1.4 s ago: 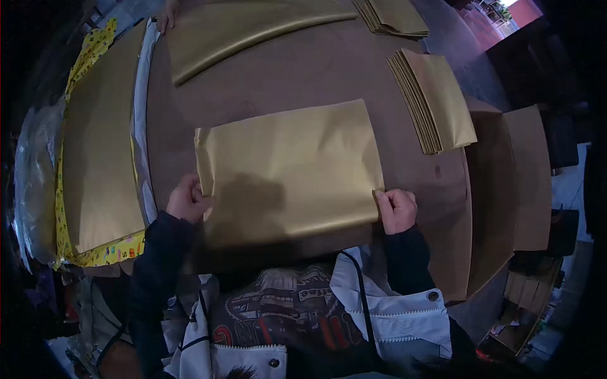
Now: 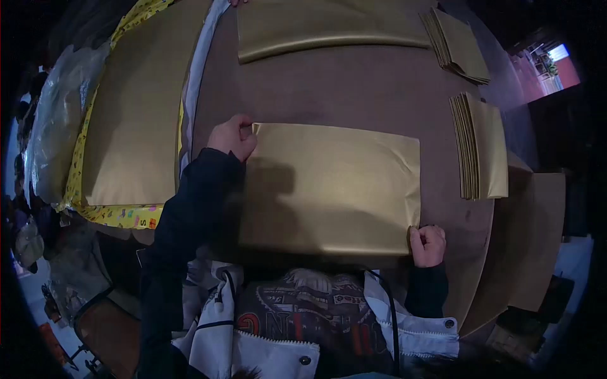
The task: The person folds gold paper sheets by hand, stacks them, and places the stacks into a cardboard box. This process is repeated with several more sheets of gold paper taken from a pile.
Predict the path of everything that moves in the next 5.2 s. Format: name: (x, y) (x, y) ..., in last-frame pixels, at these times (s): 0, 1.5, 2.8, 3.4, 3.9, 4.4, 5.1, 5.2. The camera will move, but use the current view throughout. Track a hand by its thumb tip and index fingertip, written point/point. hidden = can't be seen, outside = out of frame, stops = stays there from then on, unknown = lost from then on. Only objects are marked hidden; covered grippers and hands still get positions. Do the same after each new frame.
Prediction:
folded gold paper sheet: (332, 188) (338, 191) (318, 191) (323, 189) (330, 193) (322, 196) (316, 192) (317, 191)
left hand: (250, 135)/(247, 124) (251, 135)/(259, 121) (267, 211)/(266, 166) (311, 240)/(329, 213) (298, 279)/(312, 240) (377, 270)/(398, 255) (302, 276)/(292, 237) (286, 273)/(272, 237)
right hand: (413, 231)/(418, 238) (399, 184)/(402, 167) (386, 166)/(387, 146) (386, 164)/(387, 145) (382, 167)/(385, 146) (365, 166)/(369, 143) (377, 160)/(379, 138) (377, 160)/(380, 138)

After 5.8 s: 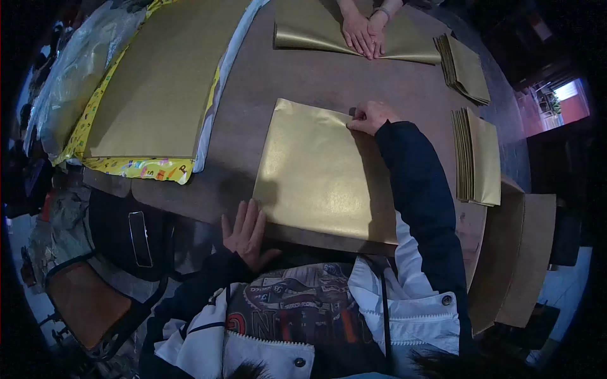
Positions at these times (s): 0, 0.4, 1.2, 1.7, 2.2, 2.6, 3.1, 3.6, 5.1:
folded gold paper sheet: (328, 171) (325, 169) (343, 166) (351, 170) (315, 174) (304, 197) (309, 192) (303, 160) (300, 158)
left hand: (274, 253)/(261, 211) (274, 254)/(262, 212) (333, 253)/(349, 226) (353, 253)/(365, 239) (271, 213)/(281, 204) (260, 225)/(267, 191) (252, 230)/(262, 217) (253, 199)/(241, 170) (260, 130)/(256, 127)
right hand: (351, 126)/(360, 118) (353, 124)/(360, 118) (387, 134)/(394, 136) (431, 156)/(436, 158) (384, 188)/(395, 155) (359, 211)/(350, 195) (362, 214)/(355, 199) (359, 178)/(368, 160) (310, 132)/(310, 115)

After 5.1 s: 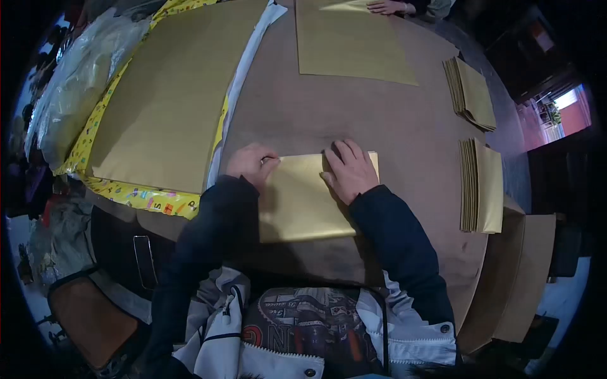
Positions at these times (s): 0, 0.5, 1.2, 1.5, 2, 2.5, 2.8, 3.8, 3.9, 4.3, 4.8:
left hand: (275, 163)/(271, 158) (264, 173)/(257, 159) (259, 163)/(255, 159) (259, 160)/(257, 160) (265, 163)/(264, 156) (287, 196)/(285, 161) (279, 189)/(276, 157) (276, 232)/(272, 198) (276, 232)/(272, 198) (269, 230)/(272, 197) (271, 248)/(283, 227)
right hand: (330, 169)/(331, 151) (328, 170)/(330, 155) (331, 169)/(334, 155) (321, 176)/(325, 159) (324, 174)/(327, 156) (327, 173)/(327, 157) (298, 205)/(299, 175) (328, 200)/(339, 167) (296, 240)/(300, 202) (310, 267)/(312, 228) (361, 255)/(374, 222)

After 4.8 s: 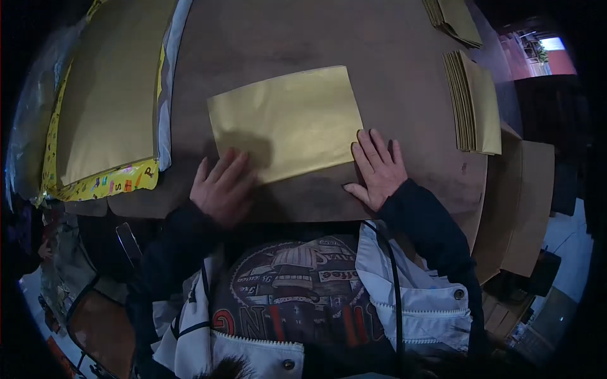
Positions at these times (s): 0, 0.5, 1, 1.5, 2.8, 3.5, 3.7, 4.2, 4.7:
folded gold paper sheet: (287, 123) (290, 118) (291, 111) (312, 111) (325, 117) (366, 102) (405, 87) (496, 112) (488, 106)
left hand: (243, 196)/(251, 169) (262, 181)/(263, 158) (279, 159)/(278, 149) (237, 152)/(240, 139) (215, 89)/(224, 78) (264, 126)/(267, 132) (266, 111)/(269, 122) (265, 112)/(266, 118) (263, 113)/(264, 117)
right hand: (349, 186)/(357, 145) (345, 163)/(347, 138) (334, 162)/(338, 138) (322, 144)/(323, 134) (401, 144)/(392, 133) (428, 131)/(419, 128) (463, 125)/(456, 120) (504, 143)/(502, 145) (494, 139)/(492, 138)

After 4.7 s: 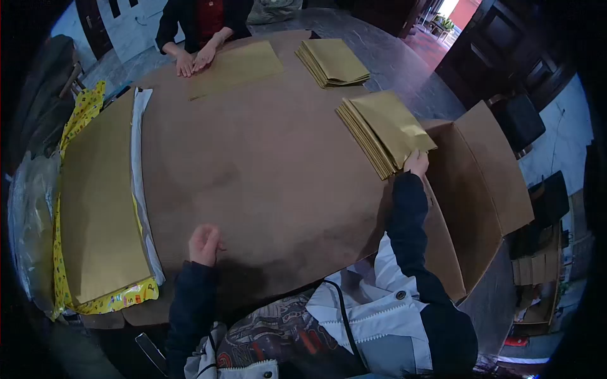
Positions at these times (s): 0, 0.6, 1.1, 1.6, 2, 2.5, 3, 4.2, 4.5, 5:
large gold paper sheet: (100, 197) (100, 197) (100, 197) (101, 225) (96, 232) (99, 233) (98, 232) (97, 232) (95, 231) (94, 225)
left hand: (214, 228)/(216, 231) (209, 242)/(209, 239) (140, 272)/(131, 267) (133, 270)/(129, 269) (130, 270)/(127, 269) (127, 271)/(125, 270) (137, 274)/(127, 268) (129, 271)/(126, 266) (131, 275)/(128, 269) (108, 274)/(104, 266)
right hand: (413, 147)/(414, 147) (414, 150)/(429, 152) (366, 123)/(366, 115) (230, 167)/(217, 155) (146, 266)/(133, 264) (137, 258)/(132, 255) (133, 252)/(133, 246) (143, 260)/(131, 247) (136, 254)/(131, 250) (125, 221)/(124, 208)

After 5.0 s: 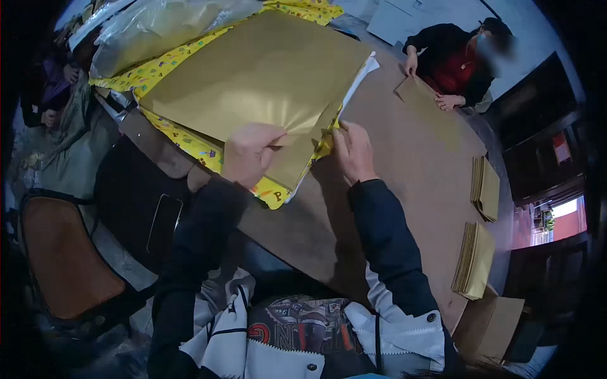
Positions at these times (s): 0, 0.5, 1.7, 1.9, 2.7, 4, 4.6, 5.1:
large gold paper sheet: (261, 87) (271, 129) (301, 127) (312, 132) (356, 168) (466, 207) (412, 214) (406, 215)
left hand: (272, 143)/(280, 133) (309, 261)/(317, 248) (234, 59)/(229, 69) (226, 60)/(222, 70) (297, 94)/(276, 94) (411, 9)/(411, 11) (371, 135)/(366, 141) (361, 128)/(356, 133)
right hand: (335, 134)/(340, 124) (369, 139)/(366, 149) (390, 151)/(384, 162) (411, 161)/(403, 174) (431, 210)/(424, 222) (561, 292)/(564, 289) (491, 223)/(487, 230) (458, 242)/(455, 250)

